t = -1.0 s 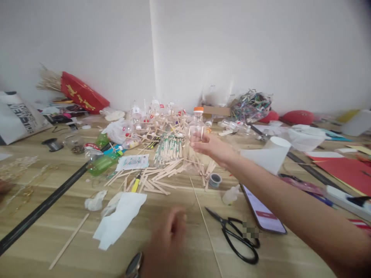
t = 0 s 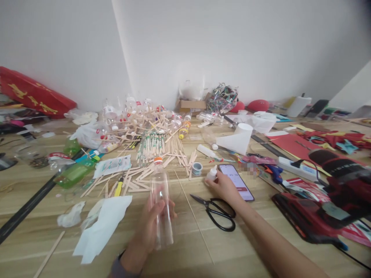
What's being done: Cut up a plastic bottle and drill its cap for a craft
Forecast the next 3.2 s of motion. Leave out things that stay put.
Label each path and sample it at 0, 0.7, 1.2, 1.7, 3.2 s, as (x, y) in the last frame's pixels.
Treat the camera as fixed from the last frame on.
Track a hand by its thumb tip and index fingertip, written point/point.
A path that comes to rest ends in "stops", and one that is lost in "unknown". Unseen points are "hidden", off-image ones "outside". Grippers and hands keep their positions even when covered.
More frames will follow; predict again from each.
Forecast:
clear bottle with orange cap: (162, 205) (161, 202) (161, 203) (160, 200) (184, 224)
small white glue bottle: (212, 175) (208, 157) stops
black scissors: (216, 210) (216, 210) (213, 209) (214, 207) (206, 201)
left hand: (164, 198)/(162, 187) (158, 193)/(162, 185) (148, 186)/(163, 187) (144, 185)/(161, 187) (132, 184)/(144, 177)
right hand: (206, 178)/(210, 176) (205, 162)/(208, 160) (213, 202)/(212, 197) (217, 211)/(210, 199) (207, 246)/(178, 233)

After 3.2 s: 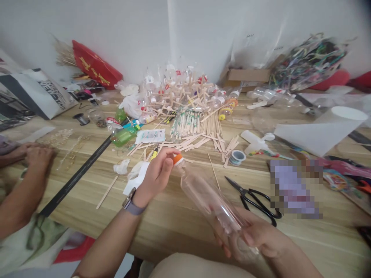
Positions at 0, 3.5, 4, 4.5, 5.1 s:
clear bottle with orange cap: (213, 208) (245, 124) stops
clear ribbed water bottle: hidden (233, 73) (185, 123) (153, 232) (153, 203)
white bottle cap: hidden hidden (208, 84) (205, 140) (202, 182)
white printed bottle label: hidden (236, 73) (190, 120) (169, 217) (165, 183)
right hand: (247, 246)/(207, 215) (241, 69)/(248, 68) (203, 87)/(214, 97) (191, 172)/(196, 182) (199, 183)/(196, 178)

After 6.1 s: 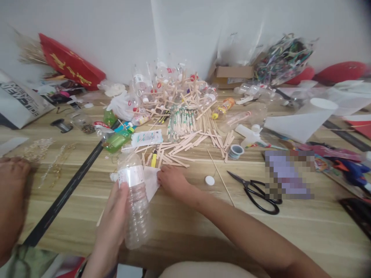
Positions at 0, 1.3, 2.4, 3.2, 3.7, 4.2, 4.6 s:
black scissors: (256, 191) (256, 191) (256, 191) (260, 193) (264, 194) (236, 189) (239, 193)
clear ribbed water bottle: hidden (178, 205) (165, 213) (210, 203) (213, 208) (209, 211) (205, 212)
white tissue sheet: (151, 182) (189, 175) (180, 182) stops
white printed bottle label: hidden (175, 185) (165, 186) (212, 179) (214, 187) (212, 189) (211, 190)
right hand: (160, 180)/(160, 180) (193, 174)/(181, 160) (207, 195)/(202, 195) (254, 193)/(248, 185) (253, 189)/(250, 176) (227, 183)/(226, 175) (229, 189)/(233, 186)

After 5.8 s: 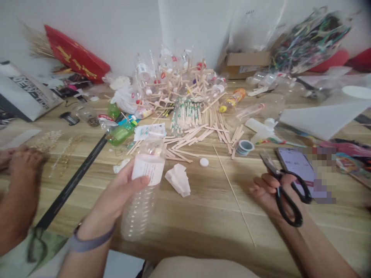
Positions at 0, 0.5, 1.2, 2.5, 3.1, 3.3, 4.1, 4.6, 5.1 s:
black scissors: (284, 186) (275, 184) (280, 190) (281, 187) (271, 181) (267, 182) (264, 194) (255, 195) (270, 210)
clear ribbed water bottle: (144, 189) (126, 197) (130, 168) (143, 160) (141, 177) (152, 196) (199, 194) stops
white printed bottle label: (148, 170) (145, 189) hidden hidden (148, 171) (161, 175) (201, 179) (197, 181) (201, 183)
left hand: (152, 175)/(154, 160) (138, 196)/(151, 174) (160, 169)/(168, 169) (169, 171)/(173, 169) (152, 184)/(154, 157) (170, 180)/(168, 160) (195, 166)/(201, 159) (195, 169)/(198, 159) (198, 166)/(203, 157)
right hand: (287, 175)/(273, 185) (265, 172)/(261, 172) (269, 172)/(260, 175) (264, 171)/(259, 170) (266, 172)/(251, 176) (260, 175)/(249, 180) (231, 179)/(226, 176) (227, 182)/(218, 176) (233, 186)/(223, 178)

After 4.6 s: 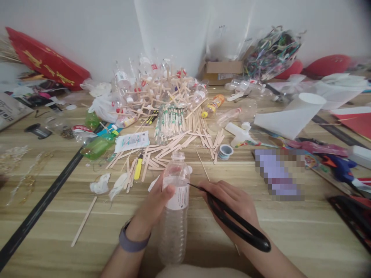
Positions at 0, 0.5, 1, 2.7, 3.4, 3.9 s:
black scissors: (226, 208) (235, 223) (252, 201) (218, 185) (214, 216) (240, 190)
clear ribbed water bottle: (174, 210) (176, 211) (178, 215) (182, 215) (174, 222) (175, 214)
white printed bottle label: (177, 194) (183, 199) (186, 197) (190, 198) (182, 207) (185, 190)
left hand: (173, 182)/(179, 169) (175, 180)/(183, 167) (172, 176)/(188, 175) (177, 178)/(186, 171) (171, 178)/(177, 177) (165, 172)/(168, 169)
right hand: (205, 193)/(196, 188) (210, 197)/(199, 190) (216, 187)/(211, 190) (196, 201)/(216, 204) (194, 246)/(216, 236) (228, 186)/(237, 201)

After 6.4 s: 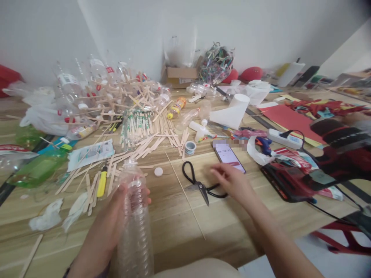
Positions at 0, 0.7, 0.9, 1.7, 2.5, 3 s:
black scissors: (202, 186) (200, 173) (189, 167) (174, 187) (177, 175) (178, 175)
clear ribbed water bottle: (134, 222) (136, 228) (134, 226) (135, 219) (143, 207) (145, 209)
left hand: (129, 180)/(138, 180) (141, 177)/(155, 178) (134, 175)/(151, 171) (125, 180)/(142, 171) (128, 178)/(143, 170) (133, 183)/(145, 168)
right hand: (213, 171)/(212, 169) (191, 180)/(188, 179) (174, 176)/(174, 184) (164, 180)/(159, 184) (164, 175)/(164, 180) (163, 177)/(165, 184)

